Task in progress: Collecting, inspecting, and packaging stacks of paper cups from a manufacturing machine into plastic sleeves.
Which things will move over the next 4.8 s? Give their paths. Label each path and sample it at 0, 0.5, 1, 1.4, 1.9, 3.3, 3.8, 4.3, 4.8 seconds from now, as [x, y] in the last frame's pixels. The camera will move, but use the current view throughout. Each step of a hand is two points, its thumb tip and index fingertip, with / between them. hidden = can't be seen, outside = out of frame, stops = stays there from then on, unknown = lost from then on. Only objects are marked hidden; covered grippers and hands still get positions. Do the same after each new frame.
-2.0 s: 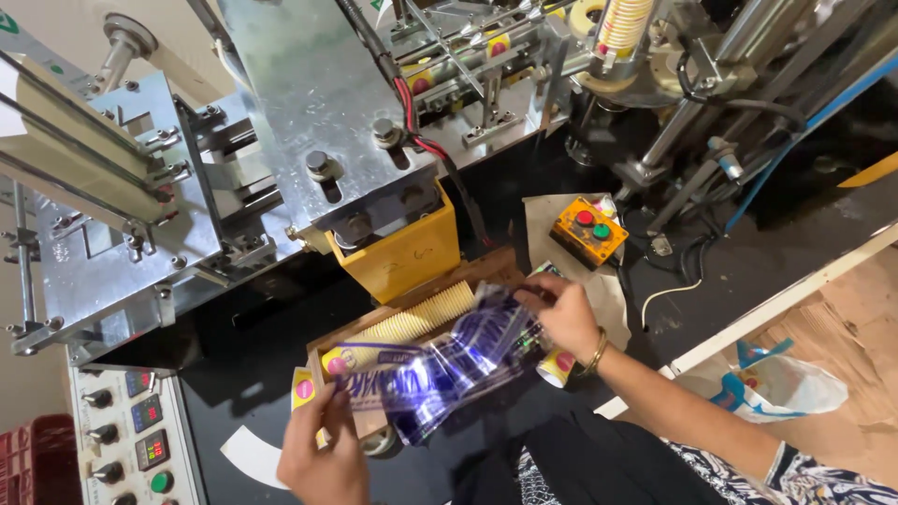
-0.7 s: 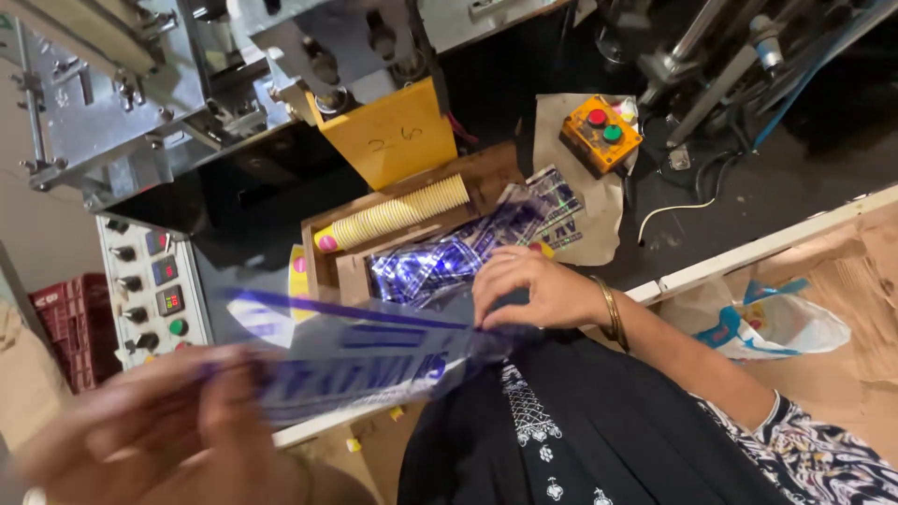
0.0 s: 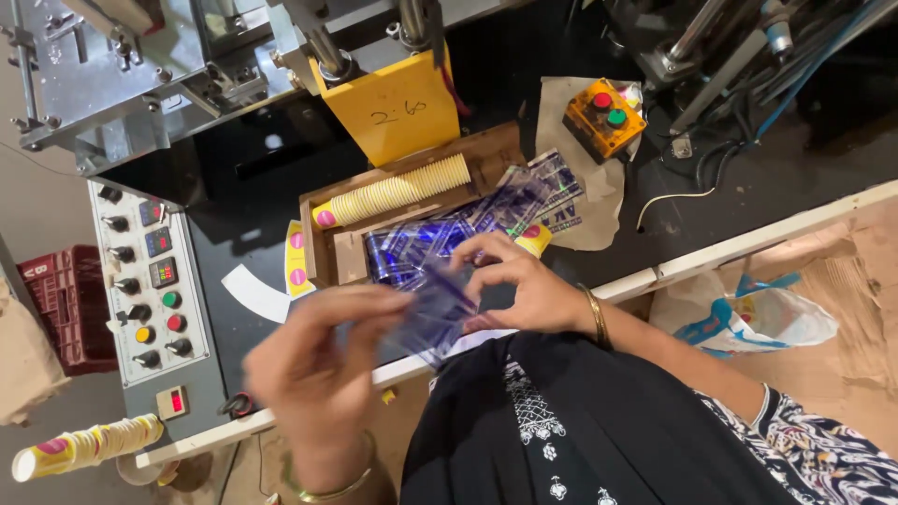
clear plastic sleeve with purple print: [432, 309] [350, 307] [385, 269] [435, 251] [432, 252] [470, 213] [499, 220] [496, 244] [512, 248]
left hand: [378, 303]/[377, 293] [199, 318]/[137, 300] [177, 295]/[169, 295] [268, 270]/[257, 263] [262, 266]/[253, 263] [479, 236]/[475, 225] [491, 240]/[482, 223] [497, 236]/[490, 214] [501, 242]/[496, 234]
right hand: [469, 328]/[471, 302] [486, 284]/[479, 278] [563, 230]/[549, 224] [606, 194]/[600, 204] [597, 215]/[595, 207] [513, 236]/[530, 238] [523, 223]/[534, 229] [517, 240]/[521, 228] [515, 238]/[516, 230]

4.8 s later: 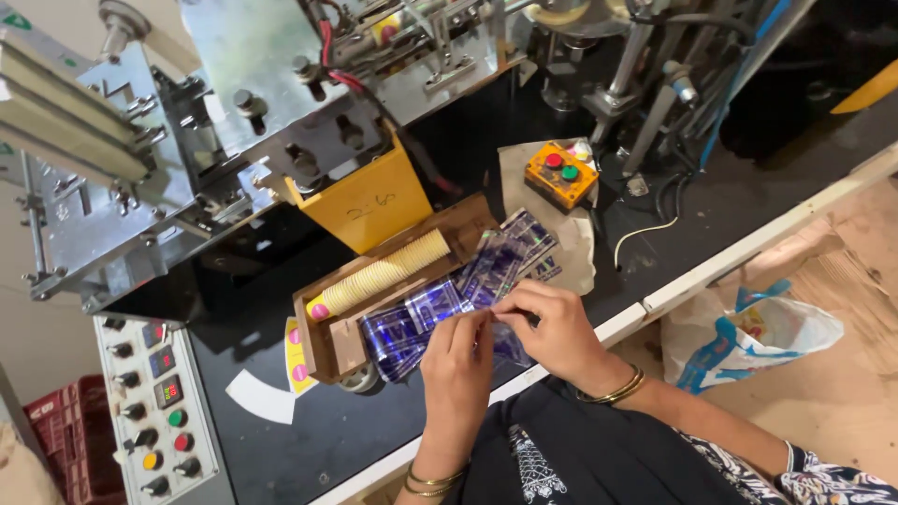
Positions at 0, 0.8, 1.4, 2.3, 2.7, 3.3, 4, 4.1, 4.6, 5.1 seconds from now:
clear plastic sleeve with purple print: [498, 325] [471, 302] [444, 313] [380, 369] [423, 331] [453, 303] [564, 450] [603, 480] [710, 482] [685, 502]
long stack of yellow paper cups: [379, 275] [379, 275] [368, 284] [303, 403] [367, 442] [532, 481] outside outside outside outside
left hand: [487, 321]/[481, 315] [398, 334]/[382, 310] [311, 321]/[307, 301] [249, 319]/[256, 280] [303, 322]/[321, 280] [463, 365]/[444, 320] outside outside [710, 497]/[693, 489] outside/[653, 497]
right hand: [500, 314]/[499, 307] [544, 253]/[536, 243] [427, 277]/[430, 278] [411, 350]/[405, 356] [409, 269]/[426, 259] [501, 338]/[506, 337] outside outside [731, 495]/[745, 489] [724, 488]/[720, 487]

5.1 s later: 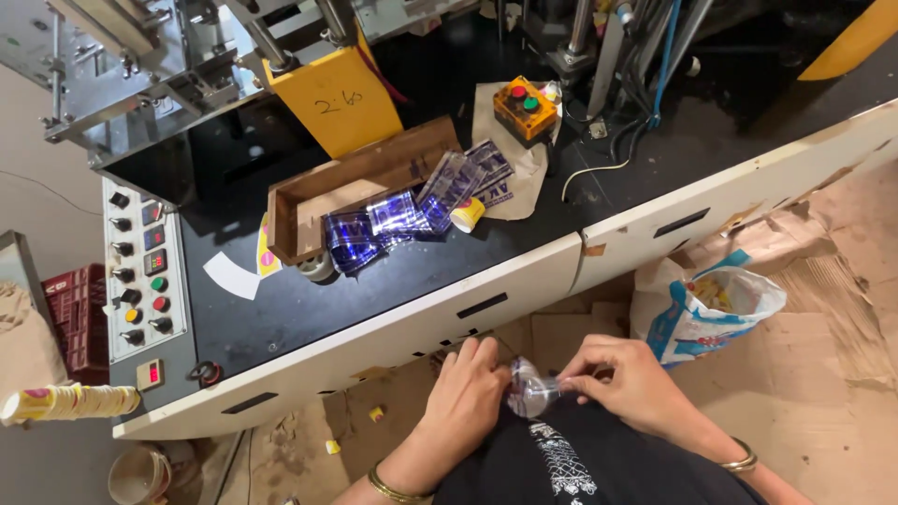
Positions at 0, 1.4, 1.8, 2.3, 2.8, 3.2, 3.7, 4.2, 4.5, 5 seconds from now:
clear plastic sleeve with purple print: [530, 389] [541, 361] [521, 353] [485, 372] [378, 443] outside hidden hidden hidden hidden
long stack of yellow paper cups: [530, 391] [539, 364] [521, 356] [486, 376] hidden hidden hidden hidden hidden hidden
single yellow paper cup: [467, 213] [467, 213] [467, 213] [467, 213] [467, 213] [467, 213] [467, 213] [469, 236] [385, 231] [321, 230]
left hand: [505, 386]/[503, 381] [534, 362]/[535, 358] [520, 352]/[519, 349] [444, 368]/[446, 359] [377, 460]/[369, 447] outside [348, 428]/[344, 420] [404, 307]/[403, 264] [366, 256]/[361, 224] [330, 243]/[332, 230]
right hand: [567, 382]/[566, 382] [552, 370]/[553, 357] [534, 372]/[540, 357] [520, 374]/[525, 372] [568, 331]/[537, 330] [527, 341]/[522, 340] [476, 304]/[473, 286] [490, 238]/[490, 226] [404, 233]/[406, 230] [405, 255]/[406, 246]

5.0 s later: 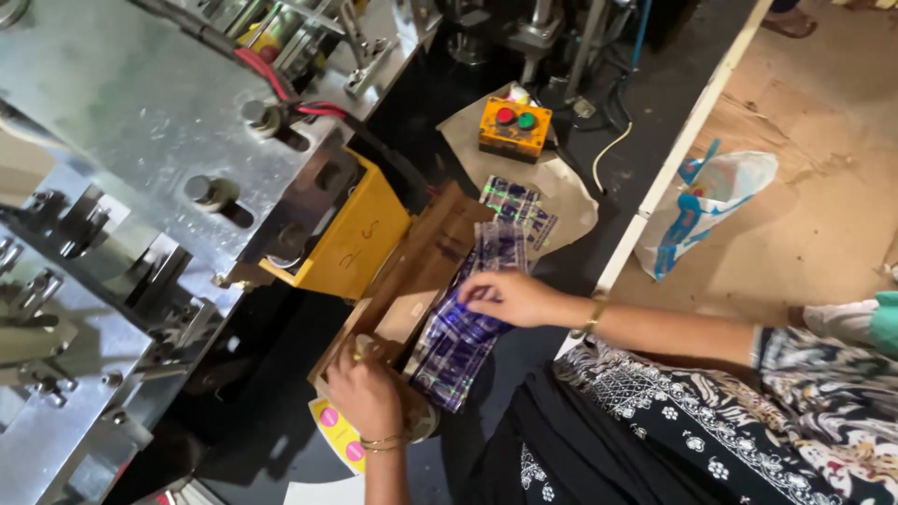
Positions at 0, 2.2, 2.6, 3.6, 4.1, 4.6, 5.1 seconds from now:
single yellow paper cup: [365, 348] hidden [412, 346] hidden hidden hidden hidden
medium stack of yellow paper cups: hidden hidden [590, 75] [362, 293] [378, 290] stops
right hand: [470, 308]/[460, 298] [648, 230]/[635, 223] [635, 245]/[619, 235] [466, 259]/[457, 245] [428, 259]/[422, 250] [433, 272]/[423, 249] [543, 211]/[529, 209]

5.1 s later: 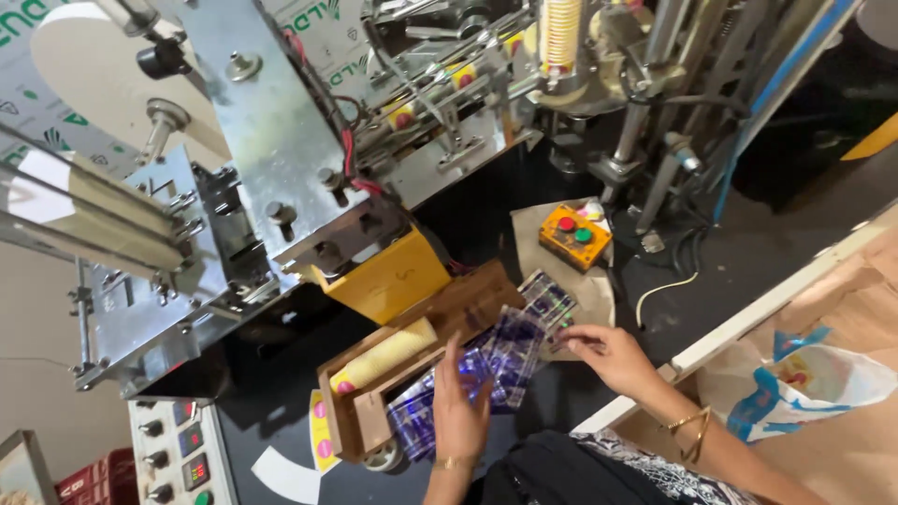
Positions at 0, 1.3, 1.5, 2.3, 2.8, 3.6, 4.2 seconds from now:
short stack of yellow paper cups: [560, 35] [560, 35] [674, 86] [438, 321] stops
right hand: [569, 345]/[559, 336] [694, 349]/[678, 343] [676, 358]/[662, 352] [485, 310]/[482, 300] [464, 329]/[460, 316] [497, 375]/[491, 352] [487, 391]/[474, 383]

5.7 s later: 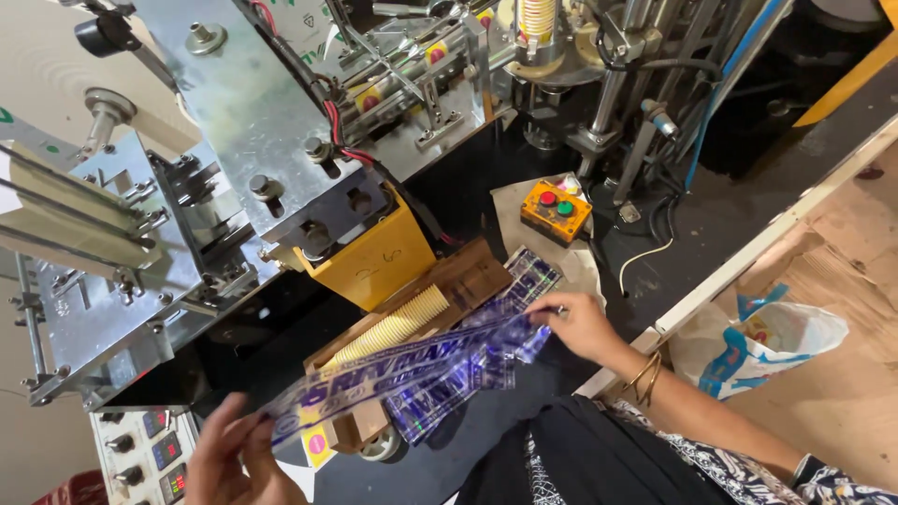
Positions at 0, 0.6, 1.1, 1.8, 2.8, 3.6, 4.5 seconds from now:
clear plastic sleeve with purple print: [407, 365] [406, 373] [491, 373] [505, 360] [403, 423] [409, 418] [448, 421]
left hand: [254, 421]/[230, 409] [340, 390]/[334, 399] [482, 372]/[474, 382] [486, 377]/[467, 346] outside outside/[303, 498] [380, 478]/[377, 466]
right hand: [534, 321]/[528, 315] [523, 317]/[522, 312] [492, 377]/[484, 362] [505, 330]/[508, 318] [520, 328]/[513, 324] [503, 391]/[496, 378] [491, 366]/[473, 326]

